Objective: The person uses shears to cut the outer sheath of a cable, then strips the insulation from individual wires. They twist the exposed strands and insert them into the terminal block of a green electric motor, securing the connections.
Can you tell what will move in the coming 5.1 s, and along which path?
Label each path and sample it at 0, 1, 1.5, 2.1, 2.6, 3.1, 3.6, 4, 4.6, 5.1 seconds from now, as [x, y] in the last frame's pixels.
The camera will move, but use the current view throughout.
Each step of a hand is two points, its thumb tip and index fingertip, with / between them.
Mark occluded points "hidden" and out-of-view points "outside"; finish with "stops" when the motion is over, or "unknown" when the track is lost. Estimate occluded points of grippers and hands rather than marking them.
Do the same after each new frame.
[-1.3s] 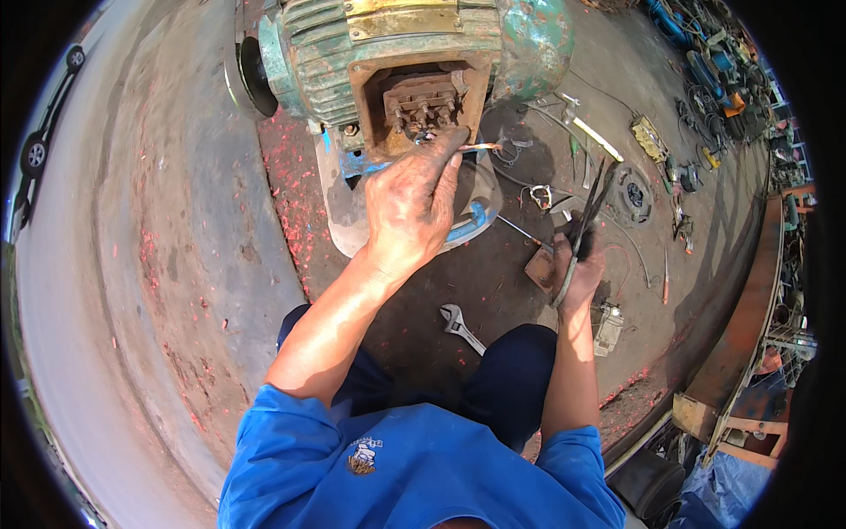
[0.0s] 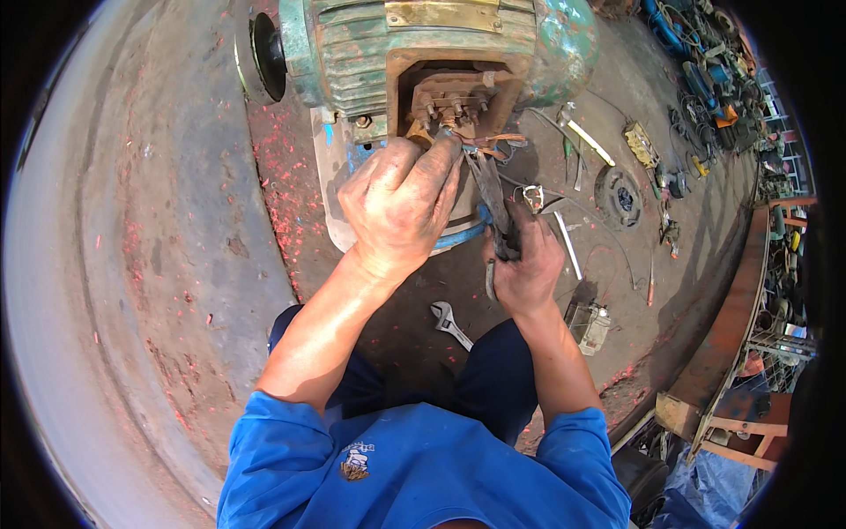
large dark metal shears: [497, 214] [569, 256] [493, 234] [499, 210] [504, 207] [509, 210] [578, 262] [504, 311] stops
grey cable with stripped copper wire ends: [478, 143] [470, 150] [467, 152] [474, 147] [481, 142] [478, 146] [466, 151] [435, 152] [452, 151] [480, 167]
left hand: [449, 163]/[453, 142] [430, 147]/[407, 117] [416, 134]/[426, 113] [456, 172]/[451, 145] [462, 157]/[462, 137] [464, 159]/[461, 142] [447, 153]/[439, 139] [411, 171]/[415, 155] [427, 164]/[434, 140] [455, 179]/[471, 161]
right hand: [492, 239]/[509, 202] [546, 268]/[557, 253] [494, 268]/[512, 225] [495, 242]/[514, 199] [504, 234]/[517, 199] [512, 239]/[526, 207] [575, 281]/[586, 278] [505, 353]/[510, 351] [463, 171]/[483, 140] [499, 166]/[482, 185]

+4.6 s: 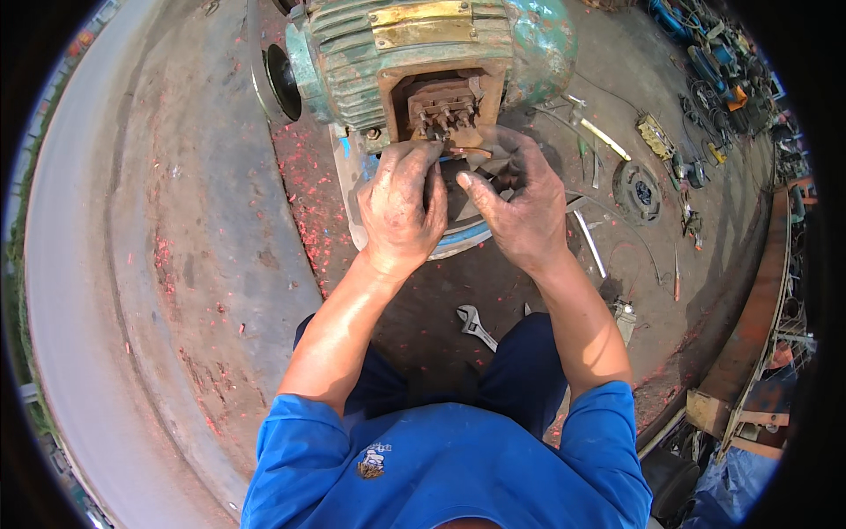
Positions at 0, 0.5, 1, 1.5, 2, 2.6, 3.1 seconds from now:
grey cable with stripped copper wire ends: [456, 153] [484, 166] [481, 166] [487, 169] [481, 168] [481, 168] [476, 162]
left hand: [436, 168]/[438, 145] [462, 179]/[474, 161] [463, 172]/[470, 157] [470, 174]/[475, 162] [469, 171]/[470, 161] [466, 172]/[468, 159] [464, 168]/[466, 152]
right hand: [467, 171]/[482, 141] [502, 165]/[488, 184] [495, 176]/[495, 158] [503, 169]/[488, 175] [492, 170]/[484, 179] [485, 178]/[484, 177] [492, 160]/[486, 171]

